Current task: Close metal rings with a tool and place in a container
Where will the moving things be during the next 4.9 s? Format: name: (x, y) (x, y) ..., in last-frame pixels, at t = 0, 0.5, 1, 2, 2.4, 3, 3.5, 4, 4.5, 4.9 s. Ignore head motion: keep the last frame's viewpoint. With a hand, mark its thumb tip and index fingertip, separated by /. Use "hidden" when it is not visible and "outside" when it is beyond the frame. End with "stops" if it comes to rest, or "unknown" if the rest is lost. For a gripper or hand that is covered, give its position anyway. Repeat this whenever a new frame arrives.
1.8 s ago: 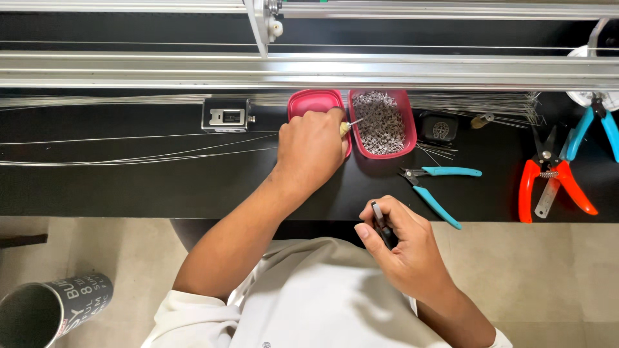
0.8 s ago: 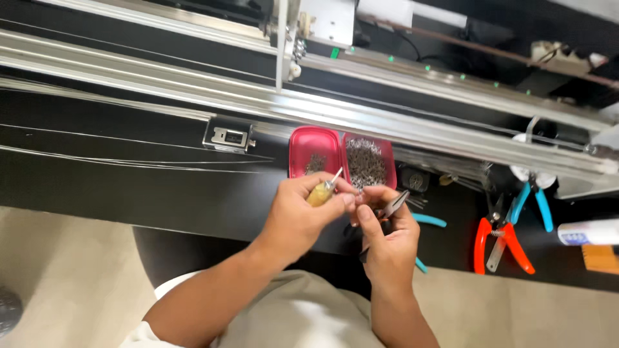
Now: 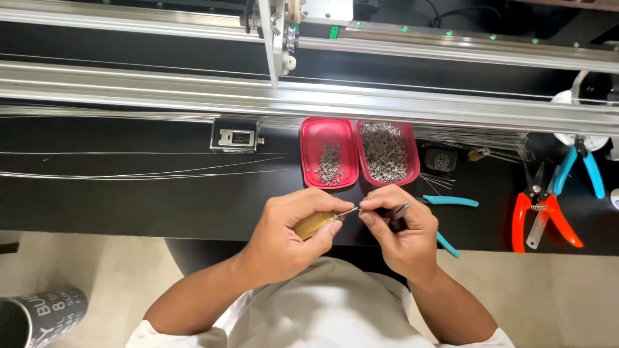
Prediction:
yellow-handled awl tool: (318, 223) (327, 231) (324, 231) (333, 221) (327, 229) (329, 231) (329, 228) (330, 229) (332, 223) (348, 173)
black-handled pliers: (397, 217) (395, 218) (361, 224) (366, 224) (359, 226) (362, 225) (361, 225) (358, 226) (366, 221) (392, 237)
small metal wire ring: (360, 210) (349, 221) (354, 217) (357, 211) (349, 217) (352, 220) (352, 217) (352, 220) (359, 214) hidden
left hand: (337, 224)/(349, 209) (345, 231)/(355, 214) (343, 225)/(355, 214) (342, 219)/(351, 209) (341, 223)/(349, 212) (345, 228)/(354, 217) (346, 224)/(355, 214) (347, 228)/(353, 214) (348, 221)/(357, 213) (345, 181)/(370, 131)
right hand: (366, 210)/(368, 206) (359, 223)/(365, 198) (369, 235)/(358, 220) (369, 233)/(352, 227) (365, 234)/(350, 223) (368, 234)/(355, 232) (367, 232)/(353, 226) (362, 234)/(355, 236) (372, 230)/(359, 231) (378, 238)/(381, 242)

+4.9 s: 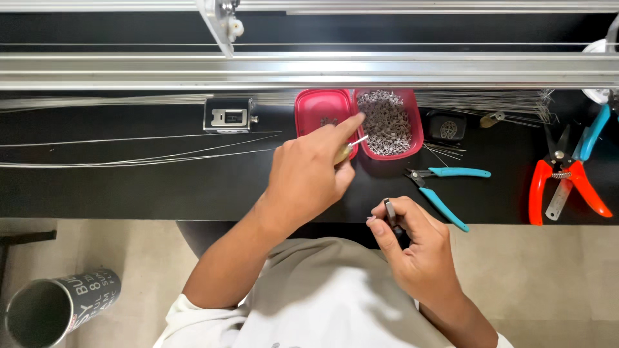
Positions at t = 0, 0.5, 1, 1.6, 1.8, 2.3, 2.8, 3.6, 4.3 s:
yellow-handled awl tool: (345, 151) (353, 155) (331, 183) (331, 223) (330, 222) (324, 215) (335, 214) (328, 214) (330, 214)
black-handled pliers: (393, 217) (395, 217) (408, 193) (414, 210) (411, 211) (376, 209) (368, 207) (359, 210) (365, 210)
small metal wire ring: hidden hidden (375, 184) (376, 203) (373, 205) (361, 199) (362, 198) (350, 201) (358, 203)
left hand: (342, 160)/(366, 105) (334, 158)/(335, 166) (366, 176)/(369, 172) (355, 220)/(367, 199) (356, 219)/(367, 203) (346, 208)/(356, 197) (340, 206)/(352, 195) (342, 206)/(349, 198) (347, 212)/(353, 201)
right hand: (377, 218)/(382, 221) (376, 220)/(379, 220) (382, 198)/(381, 185) (385, 204)/(384, 198) (380, 202)/(379, 199) (373, 221)/(368, 197) (374, 214)/(359, 202) (366, 217)/(358, 213) (371, 216)/(358, 222)

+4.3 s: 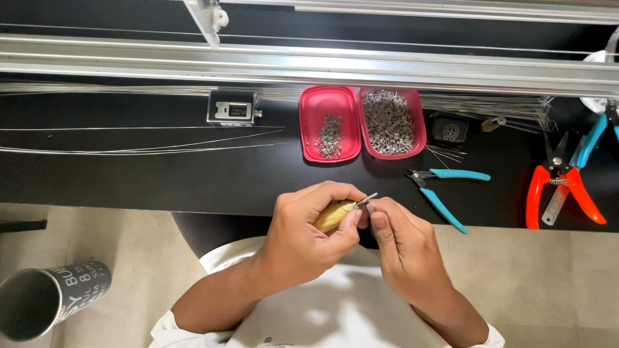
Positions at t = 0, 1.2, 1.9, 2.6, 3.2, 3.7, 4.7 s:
yellow-handled awl tool: (336, 214) (340, 146) (319, 174) (317, 225) (318, 216) (312, 214) (312, 212)
black-handled pliers: (370, 211) (411, 212) (397, 213) (414, 206) (398, 199) (367, 205) (368, 210)
small metal wire ring: hidden hidden (356, 169) (371, 205) (359, 199) (348, 195) (344, 198)
left hand: (353, 212)/(360, 201) (333, 142)/(323, 152) (347, 174)/(343, 177) (339, 226)/(352, 203) (342, 216)/(353, 200) (333, 208)/(341, 195) (327, 209)/(336, 198)
right hand: (377, 216)/(363, 222) (401, 229)/(390, 208) (366, 195)/(370, 189) (373, 210)/(384, 189) (363, 205)/(383, 168) (373, 215)/(358, 193) (373, 214)/(354, 210)

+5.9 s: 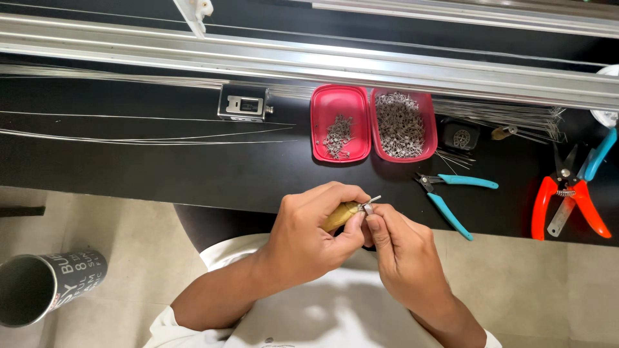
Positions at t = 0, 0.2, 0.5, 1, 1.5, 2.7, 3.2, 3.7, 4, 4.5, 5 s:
yellow-handled awl tool: (341, 215) (339, 214) (334, 189) (313, 128) (318, 122) (336, 227) (328, 214) (331, 216) (344, 218) stops
black-handled pliers: (369, 212) (372, 210) (390, 208) (398, 220) (406, 220) (421, 223) (390, 215) (372, 212) (374, 213) (371, 216) (376, 214)
small metal wire ring: (365, 206) (364, 205) (359, 184) hidden hidden hidden hidden hidden hidden hidden hidden
small metal wire ring: hidden hidden hidden hidden hidden (380, 213) (361, 200) (368, 203) (371, 203) (365, 207) (370, 208)
left hand: (355, 214)/(364, 203) (354, 215)/(363, 203) (351, 191)/(360, 180) (310, 135)/(309, 127) (320, 132)/(312, 127) (358, 226)/(376, 211) (348, 208)/(358, 198) (349, 213)/(362, 200) (352, 210)/(367, 202) (357, 213)/(365, 203) (364, 216)/(371, 205)
right hand: (375, 219)/(364, 227) (377, 218)/(363, 221) (387, 215)/(374, 221) (383, 236)/(374, 219) (372, 221)/(378, 219) (387, 212)/(390, 208) (377, 226)/(378, 197) (377, 220)/(366, 209) (383, 218)/(365, 228) (378, 224)/(367, 213) (382, 221)/(371, 224)

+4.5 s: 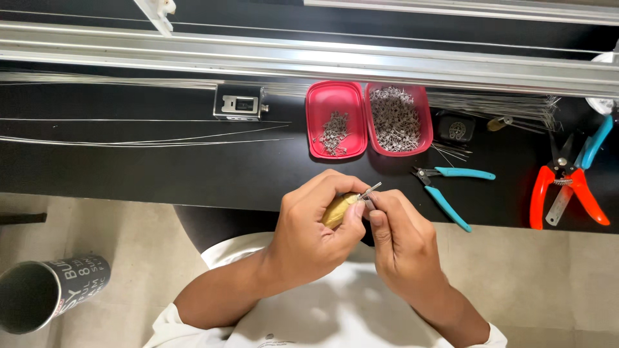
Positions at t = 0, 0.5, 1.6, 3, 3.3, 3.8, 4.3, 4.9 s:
yellow-handled awl tool: (341, 208) (345, 208) (353, 168) (322, 143) (336, 176) (337, 210) (334, 206) (344, 209)
black-handled pliers: (369, 206) (375, 205) (411, 209) (414, 183) (413, 182) (426, 198) (398, 201) (373, 204)
small metal wire ring: (364, 197) (369, 199) (378, 168) hidden hidden hidden hidden hidden
small metal wire ring: hidden hidden hidden (359, 148) (376, 193) (384, 194) (366, 194) (370, 194)
left hand: (356, 203)/(363, 193) (362, 206)/(369, 195) (366, 172)/(376, 166) (355, 143)/(353, 132) (370, 191)/(363, 177) (361, 209)/(376, 190) (355, 208)/(368, 194) (349, 199)/(363, 193)
right hand: (377, 214)/(366, 203) (382, 211)/(370, 215) (404, 226)/(388, 189) (390, 187)/(379, 168) (387, 190)/(372, 182) (390, 194)/(393, 188) (374, 229)/(384, 159) (381, 211)/(364, 206)

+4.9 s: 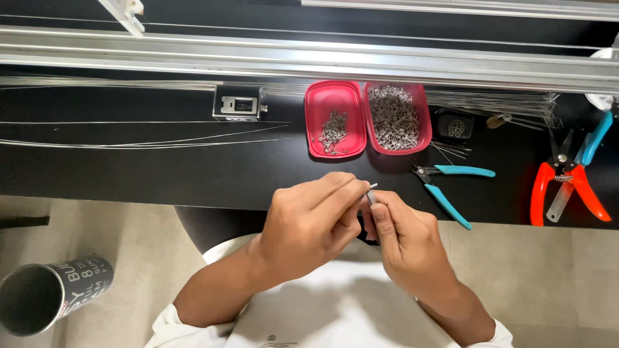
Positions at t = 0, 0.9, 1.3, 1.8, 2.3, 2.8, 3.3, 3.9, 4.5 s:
yellow-handled awl tool: (342, 206) (339, 209) (345, 209) (347, 166) (352, 154) (335, 133) (340, 199) (333, 208) (328, 207)
black-handled pliers: (372, 201) (371, 205) (375, 206) (407, 194) (407, 200) (414, 194) (414, 178) (407, 193) (369, 200)
small metal wire ring: (368, 191) (363, 197) (369, 200) (365, 162) hidden hidden hidden hidden hidden
small metal wire ring: hidden hidden hidden hidden hidden hidden (376, 181) (370, 192) (364, 190)
left hand: (348, 196)/(362, 189) (355, 202)/(362, 193) (362, 210)/(370, 197) (360, 169)/(367, 160) (335, 148)/(334, 158) (349, 140)/(351, 130) (363, 188)/(368, 176) (355, 203)/(367, 192) (347, 202)/(357, 192)
right hand: (380, 208)/(363, 203) (376, 213)/(363, 214) (381, 212)/(374, 229) (405, 202)/(388, 204) (392, 207)/(388, 202) (390, 195)/(389, 189) (383, 176)/(381, 172) (379, 195)/(386, 176) (373, 210)/(362, 194)

